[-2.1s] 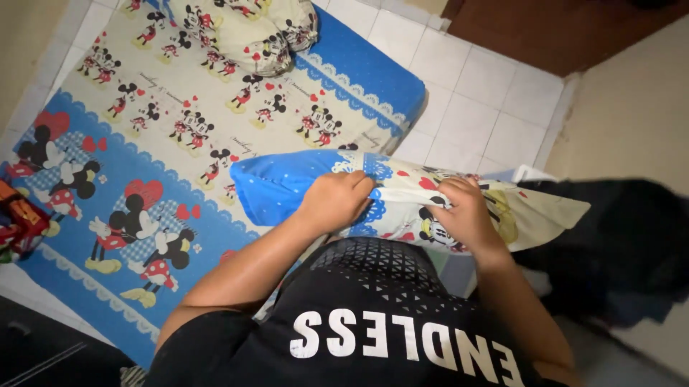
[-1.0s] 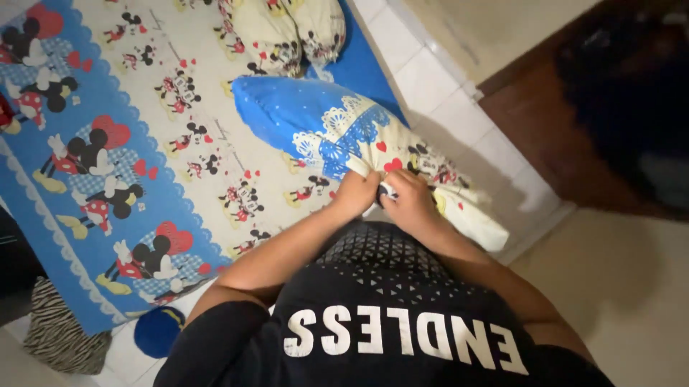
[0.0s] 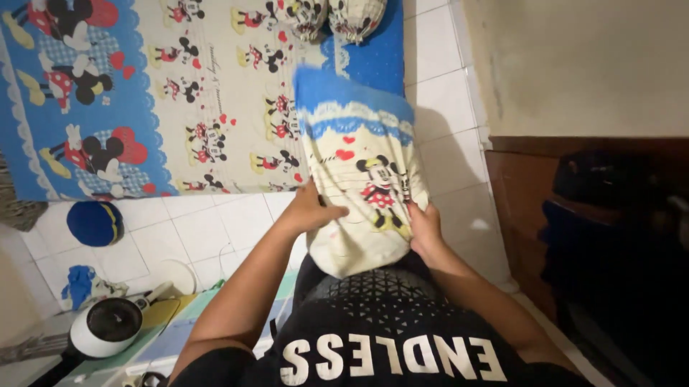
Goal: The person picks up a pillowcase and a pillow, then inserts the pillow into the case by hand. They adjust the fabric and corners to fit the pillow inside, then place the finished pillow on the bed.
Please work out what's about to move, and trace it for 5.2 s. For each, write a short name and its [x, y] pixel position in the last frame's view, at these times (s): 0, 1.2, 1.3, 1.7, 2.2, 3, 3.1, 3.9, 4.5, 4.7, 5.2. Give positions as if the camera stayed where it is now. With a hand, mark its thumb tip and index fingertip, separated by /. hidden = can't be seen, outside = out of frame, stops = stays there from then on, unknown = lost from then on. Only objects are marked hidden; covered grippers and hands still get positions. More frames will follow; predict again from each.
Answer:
pillow in blue and cream Mickey Mouse case: [357, 167] [325, 102] [326, 102] [325, 99] [322, 111] [309, 117] [314, 112] [320, 100] [333, 93] stops
left hand: [357, 210]/[324, 179] [312, 157]/[297, 142] [319, 152]/[297, 138] [325, 156]/[305, 144] [352, 188]/[325, 187] [355, 136]/[327, 136] [358, 135]/[329, 136] [354, 134]/[357, 138] [375, 116]/[353, 118] [360, 132]/[343, 142] [336, 139]/[332, 137]
right hand: [407, 196]/[410, 193] [350, 150]/[378, 138] [347, 146]/[381, 137] [353, 149]/[372, 127] [377, 147]/[364, 117] [339, 137]/[323, 134] [346, 117]/[326, 107] [352, 57]/[357, 56] [356, 97]/[345, 94] [352, 108]/[335, 105] [331, 102]/[327, 102]

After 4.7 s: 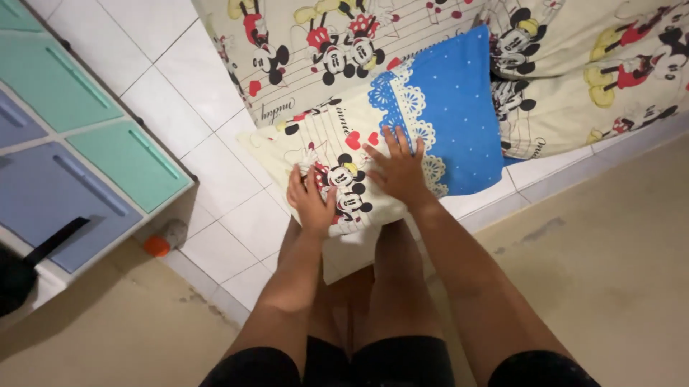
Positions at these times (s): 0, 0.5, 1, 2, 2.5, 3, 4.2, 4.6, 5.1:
pillow in blue and cream Mickey Mouse case: [379, 134] [378, 137] [376, 128] [360, 168] [360, 168] [360, 168] hidden hidden hidden
left hand: [338, 186]/[316, 167] [317, 155]/[317, 148] [342, 150]/[326, 119] outside outside outside unknown
right hand: [367, 167]/[364, 145] [368, 134]/[366, 127] [350, 125]/[352, 100] outside/[263, 320] outside outside unknown

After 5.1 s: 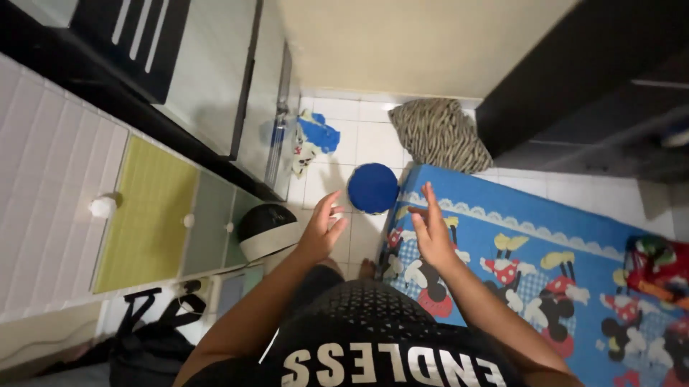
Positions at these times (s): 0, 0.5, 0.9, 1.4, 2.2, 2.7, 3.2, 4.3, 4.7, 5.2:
blue and cream Mickey Mouse pillowcase: [312, 138] [312, 138] [312, 138] [312, 138] [309, 136] [333, 111] [363, 53] outside outside [467, 0]
left hand: [346, 219]/[340, 191] [337, 140]/[329, 125] [332, 121]/[321, 113] [335, 141]/[327, 142] [327, 152]/[327, 154] [332, 117]/[330, 116] [347, 39]/[348, 41] [458, 12]/[453, 1] [473, 4]/[471, 3] outside
right hand: [416, 214]/[429, 185] [378, 136]/[388, 111] [363, 115]/[366, 94] [336, 132]/[339, 120] [335, 163]/[335, 161] [343, 122]/[340, 117] [377, 55]/[374, 45] [456, 1]/outside [466, 12]/outside [498, 15]/outside

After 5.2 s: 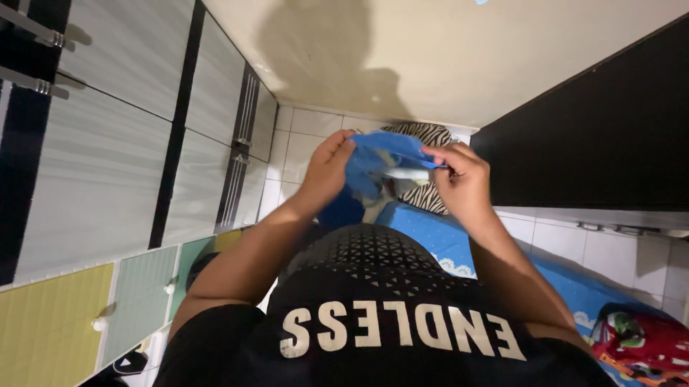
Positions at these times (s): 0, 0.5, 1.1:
blue and cream Mickey Mouse pillowcase: [388, 168] [381, 180] [345, 174]
left hand: [355, 146]/[366, 146] [351, 135]/[356, 151] [328, 162]/[338, 153]
right hand: [440, 165]/[422, 149] [454, 154]/[444, 147] [363, 165]/[359, 153]

